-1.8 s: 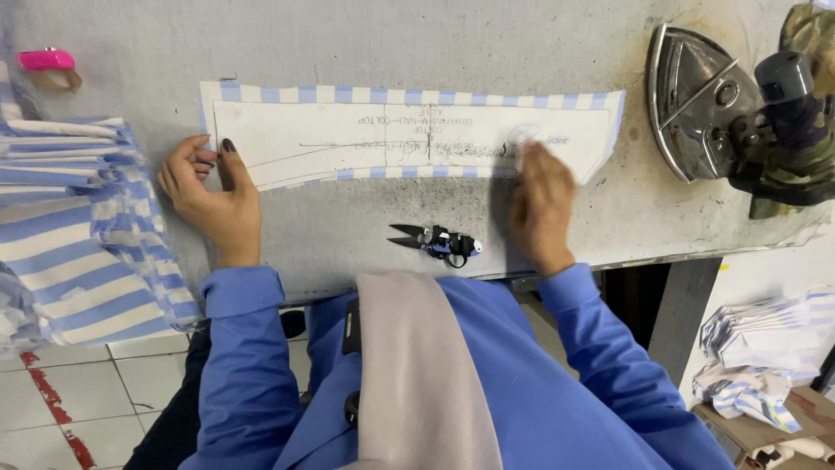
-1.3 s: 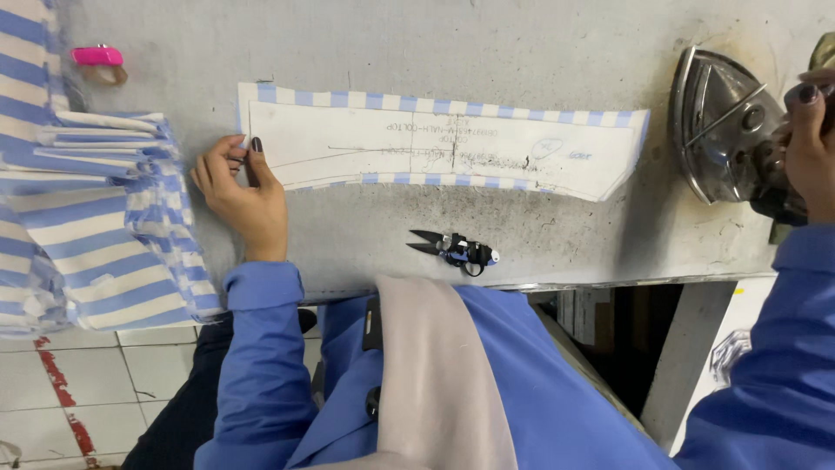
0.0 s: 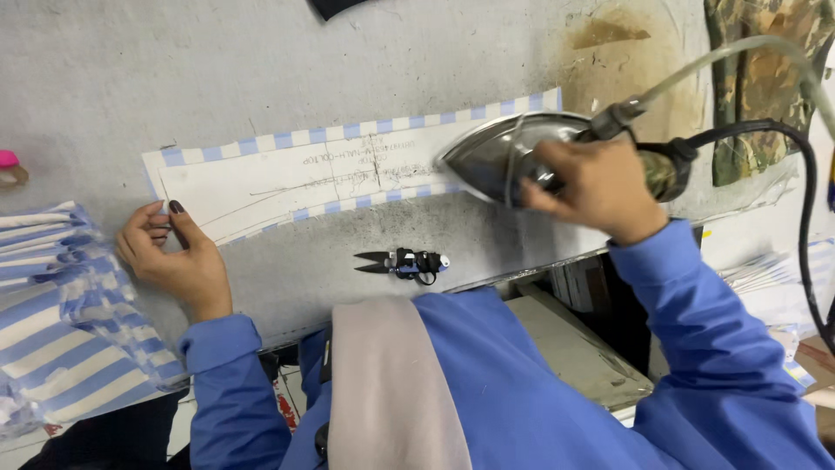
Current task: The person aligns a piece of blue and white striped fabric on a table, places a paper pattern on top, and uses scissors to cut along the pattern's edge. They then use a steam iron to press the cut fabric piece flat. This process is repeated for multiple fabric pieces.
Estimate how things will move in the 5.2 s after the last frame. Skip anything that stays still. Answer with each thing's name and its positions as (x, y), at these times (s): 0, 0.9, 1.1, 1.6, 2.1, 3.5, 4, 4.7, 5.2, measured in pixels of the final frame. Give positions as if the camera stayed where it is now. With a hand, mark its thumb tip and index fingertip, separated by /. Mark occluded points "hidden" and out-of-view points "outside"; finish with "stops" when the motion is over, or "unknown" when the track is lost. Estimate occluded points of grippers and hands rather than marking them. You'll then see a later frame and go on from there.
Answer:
white paper collar pattern: (365, 164) (363, 164) (363, 163) (365, 164) (364, 163) (372, 153) (372, 153) (372, 153) (384, 155)
steam iron: (555, 159) (673, 110) stops
black thread snips: (404, 262) (404, 262) (404, 262) (404, 262) (404, 262) (433, 235) (433, 231) (466, 240) (466, 229)
blue and white striped fabric piece: (363, 131) (359, 129) (358, 129) (358, 129) (355, 127) (368, 121) (368, 121) (368, 121) (381, 121)
right hand: (524, 179)/(546, 173) (527, 175)/(532, 143) (525, 174)/(532, 144) (521, 175)/(529, 147) (527, 175)/(540, 145) (432, 232)/(430, 201) (431, 232)/(432, 202) (480, 220)/(458, 232) (472, 213)/(457, 238)

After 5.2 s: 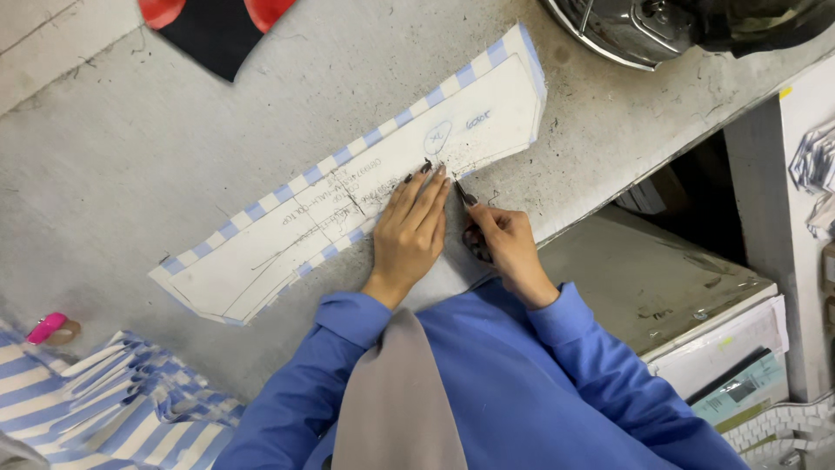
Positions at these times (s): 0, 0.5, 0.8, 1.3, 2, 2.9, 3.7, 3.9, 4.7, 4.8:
white paper collar pattern: (357, 188) (358, 187) (357, 185) (357, 185) (344, 198) (322, 206) (322, 205) (324, 203) (340, 200) (347, 196)
black thread snips: (472, 222) (472, 223) (470, 222) (493, 239) (336, 310) (325, 312) (320, 311) (324, 310) (381, 307) (381, 307)
blue and white striped fabric piece: (339, 159) (341, 157) (340, 157) (339, 156) (320, 166) (301, 176) (301, 176) (303, 173) (323, 171) (328, 165)
left hand: (441, 203)/(450, 182) (443, 200)/(452, 179) (443, 201)/(451, 181) (460, 238)/(469, 225) (285, 306)/(281, 288) (277, 305)/(275, 283) (276, 305)/(276, 283) (278, 304)/(278, 283) (282, 279)/(290, 268) (328, 265)/(333, 251)
right hand: (472, 205)/(466, 234) (472, 202)/(465, 232) (471, 199)/(465, 229) (496, 219)/(486, 245) (327, 292)/(332, 324) (316, 291)/(325, 328) (308, 289)/(318, 323) (313, 286)/(324, 321) (429, 231)/(417, 226) (452, 196)/(445, 195)

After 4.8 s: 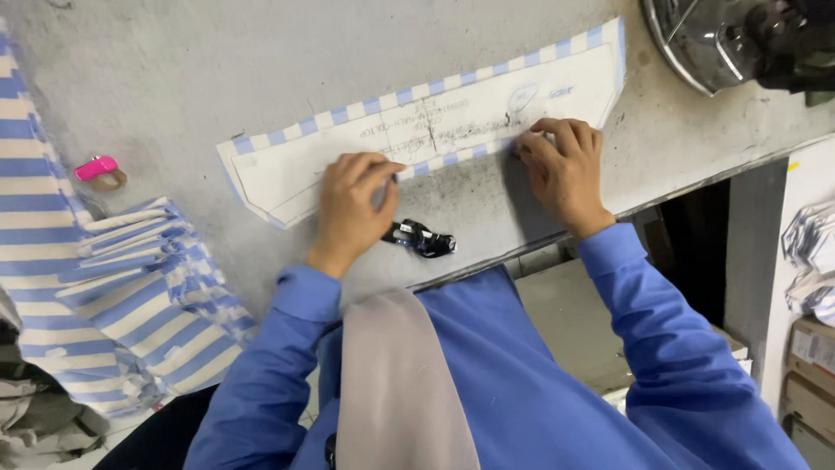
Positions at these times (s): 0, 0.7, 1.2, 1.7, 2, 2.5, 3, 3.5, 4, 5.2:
white paper collar pattern: (425, 128) (413, 136) (406, 143) (404, 143) (407, 143) (406, 140) (403, 143) (399, 142) (407, 141) (400, 140)
steam iron: (737, 37) (749, 4) (692, 87) (576, 159) (556, 146) (634, 138) (553, 177) (520, 151) (597, 122) (553, 136)
blue and white striped fabric piece: (417, 94) (406, 102) (397, 109) (393, 109) (396, 110) (394, 105) (391, 109) (388, 111) (396, 108) (389, 107)
left hand: (392, 185)/(403, 171) (480, 145)/(467, 137) (477, 146)/(464, 132) (461, 132)/(456, 128) (442, 175)/(428, 164) (433, 157)/(422, 145) (427, 157)/(418, 147) (410, 174)/(400, 173) (405, 169)/(390, 160) (386, 175)/(377, 172)
right hand: (522, 153)/(518, 149) outside (689, 73)/(695, 71) (547, 200)/(568, 169) (524, 185)/(545, 151) (619, 129)/(648, 121) (522, 223)/(546, 188) (491, 190)/(502, 155) (585, 132)/(599, 119) (525, 168)/(549, 140)

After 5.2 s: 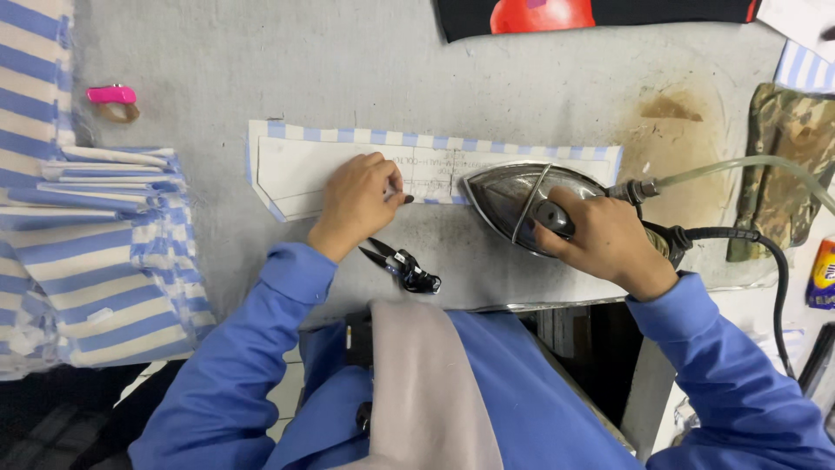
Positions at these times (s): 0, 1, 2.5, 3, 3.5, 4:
steam iron: (558, 215) (505, 211) (483, 234) (420, 198) (460, 179) (649, 190)
left hand: (401, 198)/(394, 193) (386, 199)/(380, 200) (366, 198)/(358, 181) (296, 173)/(294, 164) (355, 201)/(332, 156) (393, 199)/(333, 123)
right hand: (532, 234)/(557, 218) (472, 233)/(505, 215) (453, 281)/(467, 250) (381, 226)/(406, 198) (418, 191)/(456, 172) (667, 168)/(684, 176)

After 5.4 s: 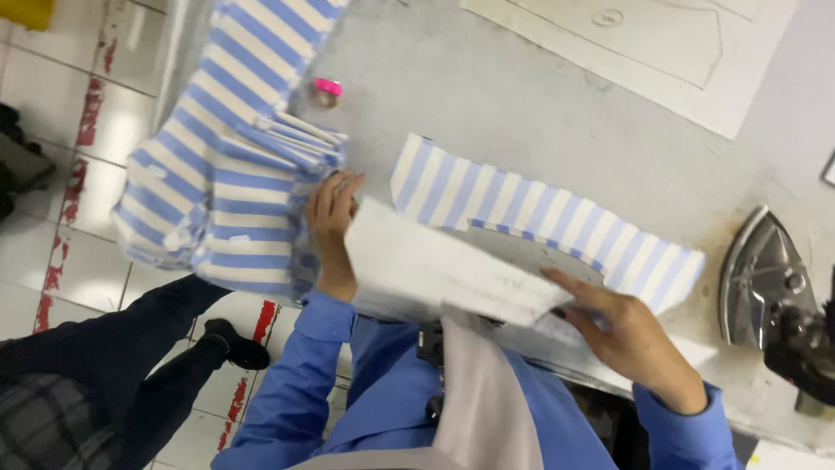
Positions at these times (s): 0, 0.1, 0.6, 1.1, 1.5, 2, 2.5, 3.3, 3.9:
white paper collar pattern: (483, 281) (501, 311) stops
blue and white striped fabric piece: hidden hidden (230, 84) (239, 87) (275, 76) (281, 100) (720, 65) (626, 301) (611, 278)
left hand: (347, 202)/(357, 178) (279, 193)/(279, 161) (173, 141)/(162, 139) (178, 121)/(170, 132) (272, 84)/(256, 75) (172, 71)/(196, 117) (134, 104)/(121, 110) (442, 292)/(440, 266) (486, 292)/(481, 262)
right hand: (569, 311)/(548, 269) (544, 321)/(525, 286) (484, 289)/(477, 264) (451, 260)/(440, 242) (310, 129)/(315, 92) (372, 77)/(360, 66) (733, 4)/(711, 20) (782, 357)/(795, 340) (711, 301)/(712, 304)

